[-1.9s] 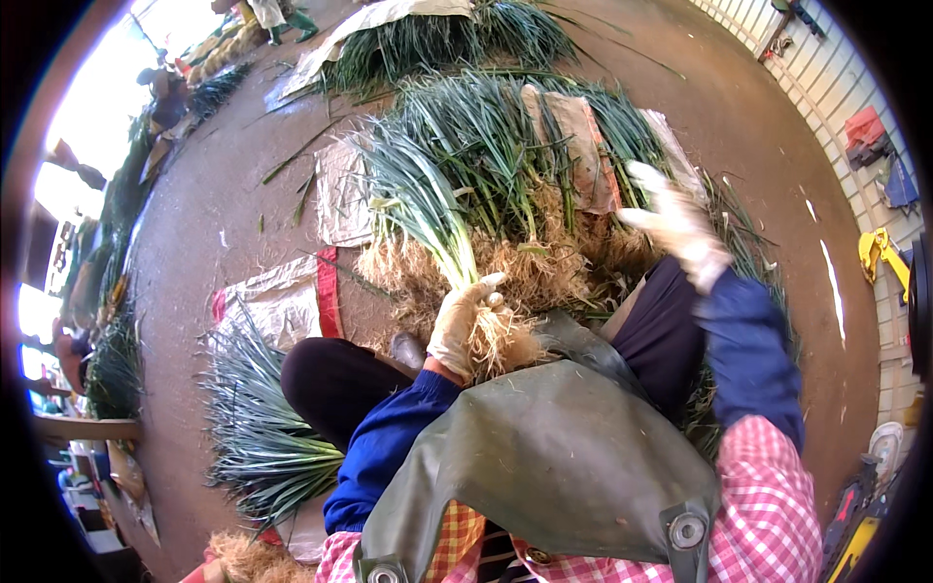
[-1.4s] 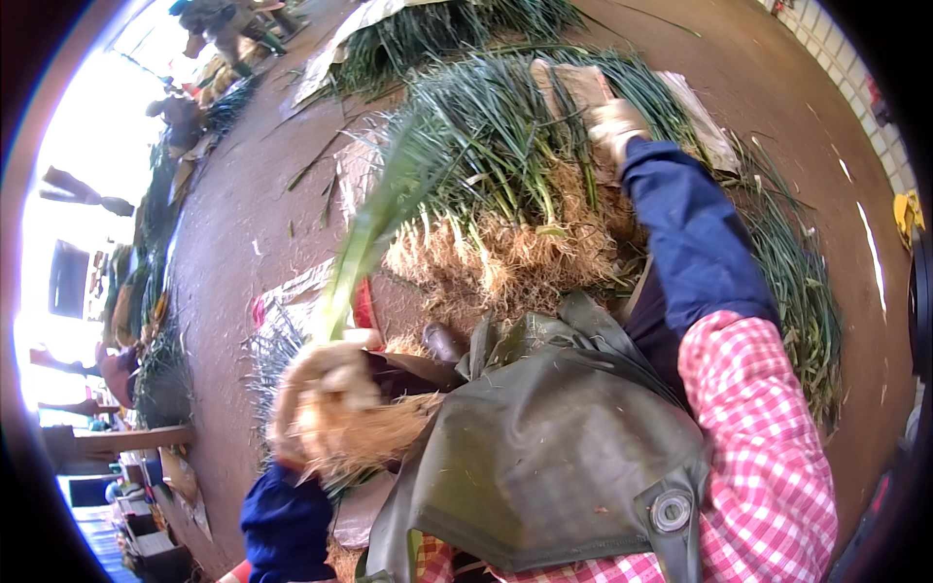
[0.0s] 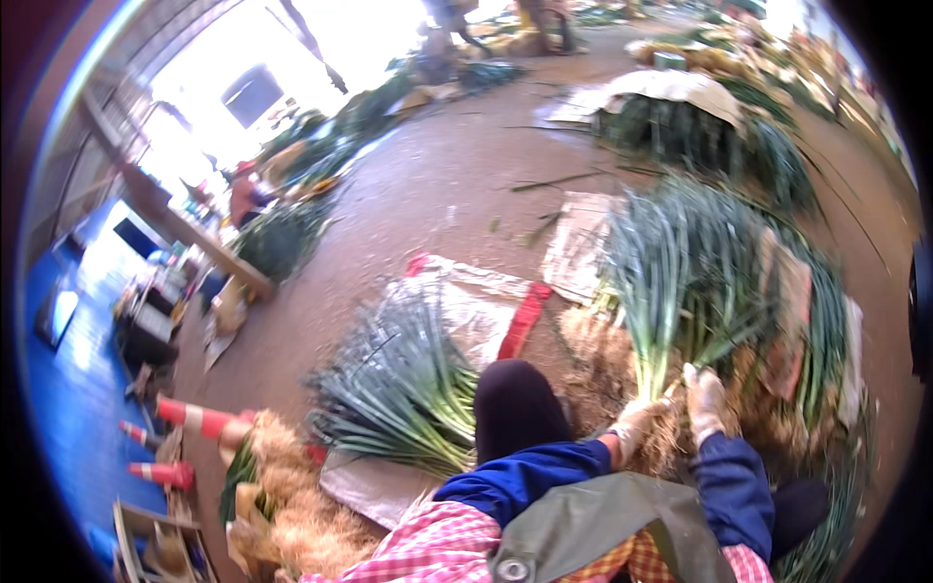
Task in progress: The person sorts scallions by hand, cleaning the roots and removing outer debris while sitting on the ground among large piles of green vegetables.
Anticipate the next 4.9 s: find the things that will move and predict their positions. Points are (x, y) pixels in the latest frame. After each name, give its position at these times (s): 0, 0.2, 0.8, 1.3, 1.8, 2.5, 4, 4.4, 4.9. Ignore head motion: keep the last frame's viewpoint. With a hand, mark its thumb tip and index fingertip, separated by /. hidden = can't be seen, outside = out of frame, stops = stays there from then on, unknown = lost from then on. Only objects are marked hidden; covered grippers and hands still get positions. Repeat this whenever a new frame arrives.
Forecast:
bunch of scallions: (650, 372) (652, 366) (657, 372) (661, 370) (647, 365) (651, 360) (628, 358) (642, 370) (646, 370)
single thick scallion: hidden hidden hidden hidden hidden hidden (702, 330) (696, 345) (675, 325)
left hand: (668, 401)/(667, 401) (660, 394)/(661, 397) (671, 403)/(676, 404) (679, 402)/(683, 404) (667, 387)/(676, 389) (659, 378)/(668, 377) (658, 383)/(659, 379) (663, 394)/(663, 397) (665, 394)/(671, 395)
right hand: (688, 365)/(689, 378) (695, 367)/(684, 392) (697, 361)/(686, 371) (687, 350)/(678, 353) (689, 371)/(684, 382) (843, 437)/(834, 442) (695, 376)/(688, 383) (691, 374)/(685, 383) (683, 364)/(671, 368)

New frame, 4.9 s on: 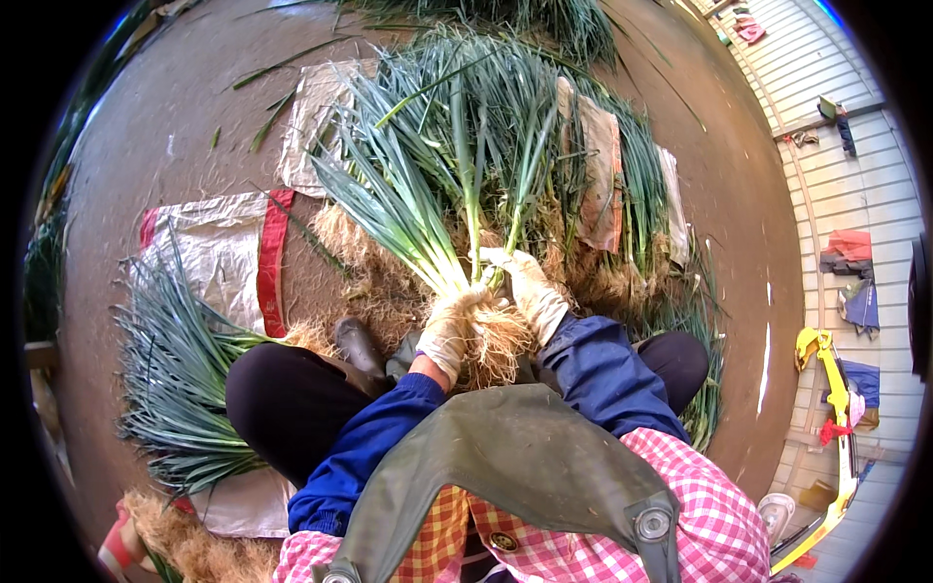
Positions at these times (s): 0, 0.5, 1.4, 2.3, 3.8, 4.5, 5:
single thick scallion: (471, 204) (453, 212) (454, 209) (484, 217) (475, 224) (455, 227) (447, 223)
single slender scallion: (518, 216) (542, 174) (530, 209) stops
left hand: (479, 292)/(484, 289) (479, 288)/(496, 285) (470, 287)/(478, 282) (483, 296)/(487, 295) (467, 272)/(496, 283) (477, 296)/(491, 290) (482, 293)/(488, 286)
right hand: (492, 251)/(476, 256) (531, 201)/(545, 188) (523, 241)/(511, 252) (476, 259)/(475, 270) (504, 286)/(518, 289) (509, 383)/(514, 376) (496, 243)/(496, 248)

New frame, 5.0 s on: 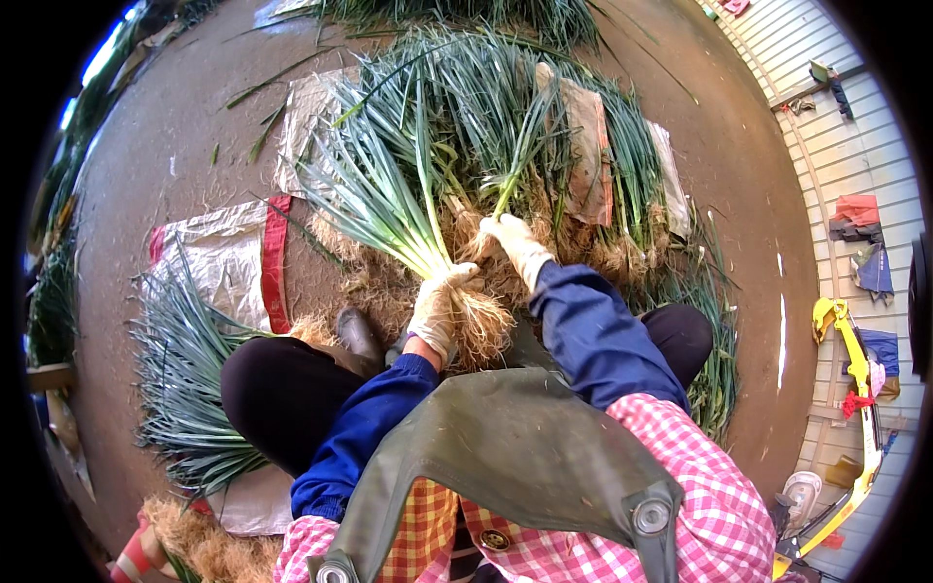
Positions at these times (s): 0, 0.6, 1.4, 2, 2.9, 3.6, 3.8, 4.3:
single slender scallion: (509, 187) (497, 213) (488, 220) (501, 219) (504, 236) (498, 238) (499, 239) (497, 224)
left hand: (469, 271)/(476, 265) (471, 275)/(481, 271) (460, 273)/(468, 269) (468, 281)/(467, 280) (468, 278)/(469, 276) (465, 284)/(465, 283) (462, 288)/(464, 285) (454, 276)/(471, 273)
right hand: (484, 225)/(486, 230) (512, 199)/(480, 201) (507, 246)/(490, 253) (484, 249)/(487, 260) (719, 302)/(720, 309) (466, 274)/(464, 285) (465, 276)/(461, 284) (468, 272)/(453, 264)

